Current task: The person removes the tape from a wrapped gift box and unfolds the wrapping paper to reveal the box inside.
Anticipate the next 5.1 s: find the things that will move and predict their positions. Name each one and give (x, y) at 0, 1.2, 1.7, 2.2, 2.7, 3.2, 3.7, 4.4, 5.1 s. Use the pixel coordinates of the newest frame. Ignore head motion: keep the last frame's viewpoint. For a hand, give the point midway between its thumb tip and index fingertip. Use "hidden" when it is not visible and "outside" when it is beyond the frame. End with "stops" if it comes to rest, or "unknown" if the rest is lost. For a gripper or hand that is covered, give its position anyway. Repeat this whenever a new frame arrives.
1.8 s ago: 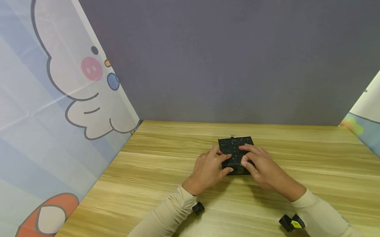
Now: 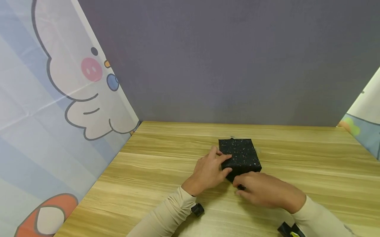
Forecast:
right hand: (236, 198) (249, 176) (257, 179) (258, 180) (259, 181) (259, 180) (260, 179) (260, 178) (268, 169)

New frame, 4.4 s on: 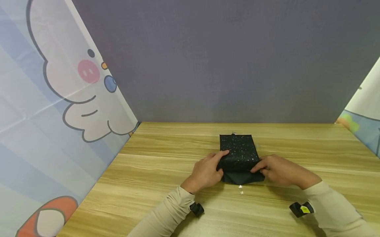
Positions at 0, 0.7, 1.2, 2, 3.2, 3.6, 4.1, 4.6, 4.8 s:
black speckled wrapping paper: (239, 159) (239, 158) (239, 158) (237, 157) (233, 155) (228, 154) (223, 156) stops
left hand: (227, 163) (228, 164) (228, 163) (222, 159) (202, 148) (193, 146) (194, 163) (205, 164) (207, 166)
right hand: (258, 176) (266, 167) (260, 159) (255, 160) stops

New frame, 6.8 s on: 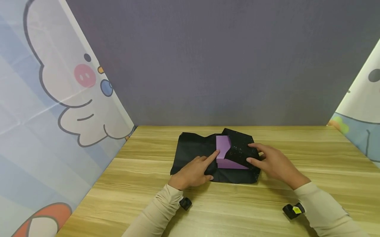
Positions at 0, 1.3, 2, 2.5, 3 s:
black speckled wrapping paper: (217, 158) (224, 160) (232, 159) (235, 161) (238, 163)
right hand: (250, 154) (269, 146) (280, 157) (277, 167) (279, 168)

